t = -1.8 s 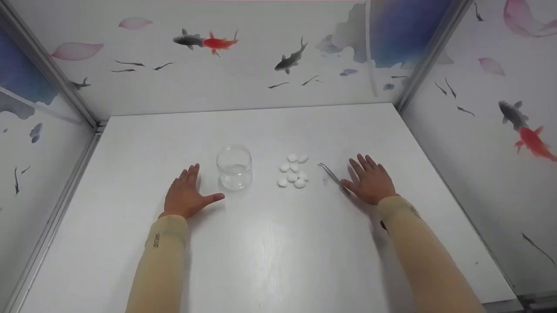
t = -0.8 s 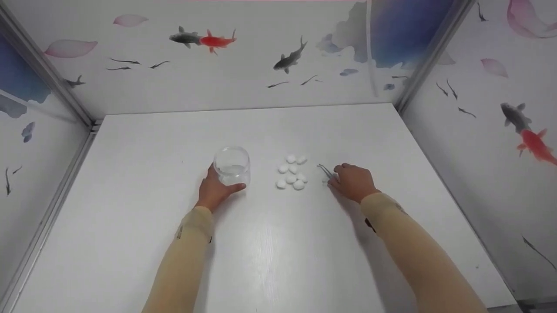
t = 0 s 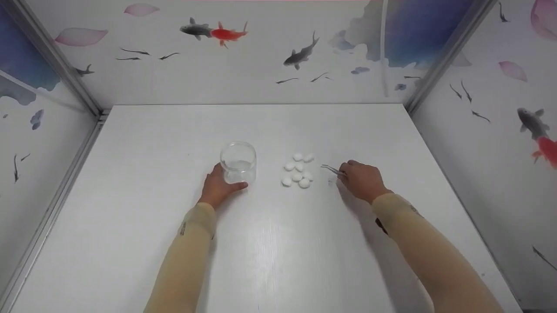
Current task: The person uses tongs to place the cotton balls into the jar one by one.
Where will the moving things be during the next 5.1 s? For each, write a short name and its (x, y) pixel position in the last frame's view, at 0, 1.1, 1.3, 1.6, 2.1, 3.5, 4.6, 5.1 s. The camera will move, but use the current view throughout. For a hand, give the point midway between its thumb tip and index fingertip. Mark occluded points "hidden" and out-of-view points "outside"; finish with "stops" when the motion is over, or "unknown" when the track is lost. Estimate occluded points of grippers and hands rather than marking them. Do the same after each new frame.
metal tweezers: (333, 170) (310, 179) (310, 178) (310, 178) (308, 175) (303, 161) (263, 158) (306, 165)
white cotton ball: (296, 177) (296, 177) (296, 177) (296, 177) (297, 176) (292, 161) (229, 176) (229, 176)
right hand: (343, 177) (320, 183) (320, 183) (318, 182) (319, 179) (313, 164) (275, 160) (317, 169)

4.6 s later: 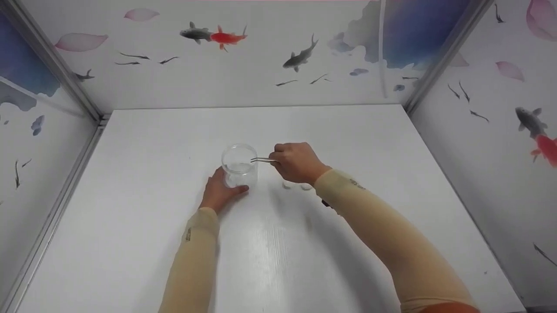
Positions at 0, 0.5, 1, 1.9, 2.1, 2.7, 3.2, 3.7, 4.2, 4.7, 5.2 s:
metal tweezers: (265, 160) (308, 166) (320, 181) (320, 185) (319, 185) (319, 185) (320, 181) (316, 177) (302, 164) (269, 153) (259, 160)
white cotton ball: (305, 186) (305, 186) (305, 186) (305, 186) (305, 186) (306, 185) (307, 182) (304, 180) (290, 165) (256, 152) (240, 180)
right hand: (277, 162) (318, 170) (332, 185) (330, 189) (329, 190) (329, 189) (331, 186) (328, 181) (313, 168) (281, 157) (272, 163)

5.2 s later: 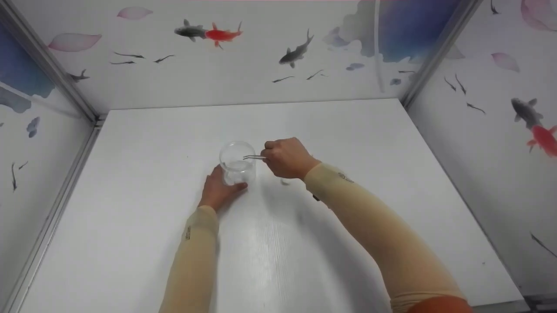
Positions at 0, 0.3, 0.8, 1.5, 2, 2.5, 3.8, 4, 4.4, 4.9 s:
metal tweezers: (257, 156) (265, 154) (308, 155) (325, 164) (327, 170) (323, 173) (320, 174) (321, 172) (318, 167) (298, 155)
white cotton ball: (309, 173) (309, 173) (309, 173) (309, 173) (309, 173) (309, 173) (309, 173) (310, 171) (306, 166) (286, 155)
right hand: (270, 160) (279, 157) (318, 159) (335, 169) (337, 174) (333, 177) (330, 176) (332, 175) (328, 169) (310, 158)

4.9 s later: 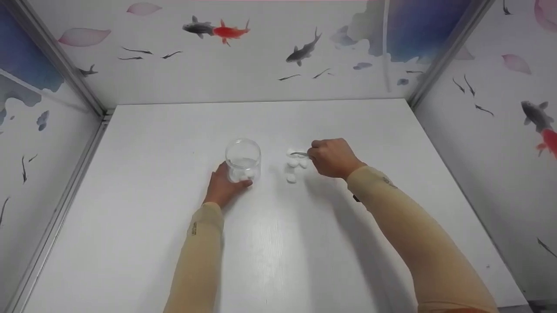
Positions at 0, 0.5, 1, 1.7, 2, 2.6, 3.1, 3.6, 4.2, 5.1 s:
metal tweezers: (303, 154) (273, 144) (264, 153) (301, 150) (316, 156) (317, 163) (313, 167) (302, 174) (301, 176) (305, 168)
white cotton ball: (292, 153) (259, 142) (251, 157) (249, 172) stops
right hand: (315, 157) (285, 147) (277, 157) (312, 155) (326, 160) (328, 167) (323, 171) (314, 177) (314, 180) (317, 172)

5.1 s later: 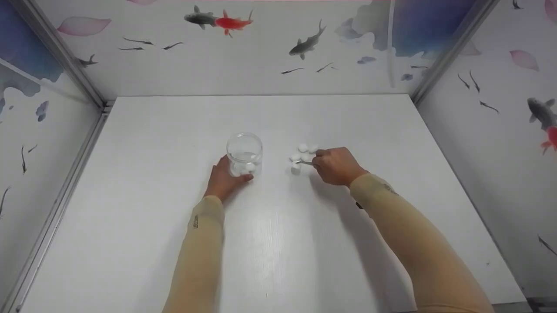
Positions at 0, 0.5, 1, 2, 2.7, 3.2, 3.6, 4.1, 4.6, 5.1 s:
metal tweezers: (307, 163) (302, 152) (278, 138) (268, 149) (313, 148) (326, 154) (323, 156) (317, 159) stops
white cotton ball: (296, 165) (291, 154) (266, 138) hidden hidden hidden hidden hidden hidden hidden
right hand: (319, 167) (313, 155) (291, 141) (282, 153) (324, 152) (338, 158) (335, 161) (329, 163) stops

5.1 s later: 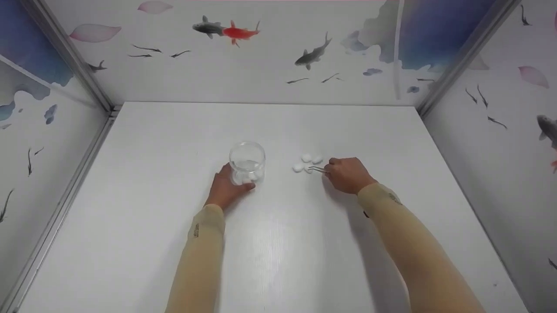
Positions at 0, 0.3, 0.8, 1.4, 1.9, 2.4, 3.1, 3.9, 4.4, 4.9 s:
metal tweezers: (319, 170) (318, 170) (321, 167) (319, 160) (288, 148) (268, 157) (279, 156) (321, 162) (330, 162) (326, 157)
white cotton ball: (308, 169) (308, 168) (310, 166) (307, 159) (275, 146) (255, 156) hidden hidden hidden hidden
right hand: (330, 174) (329, 174) (332, 171) (329, 164) (300, 153) (280, 161) (294, 162) (332, 166) (342, 167) (338, 162)

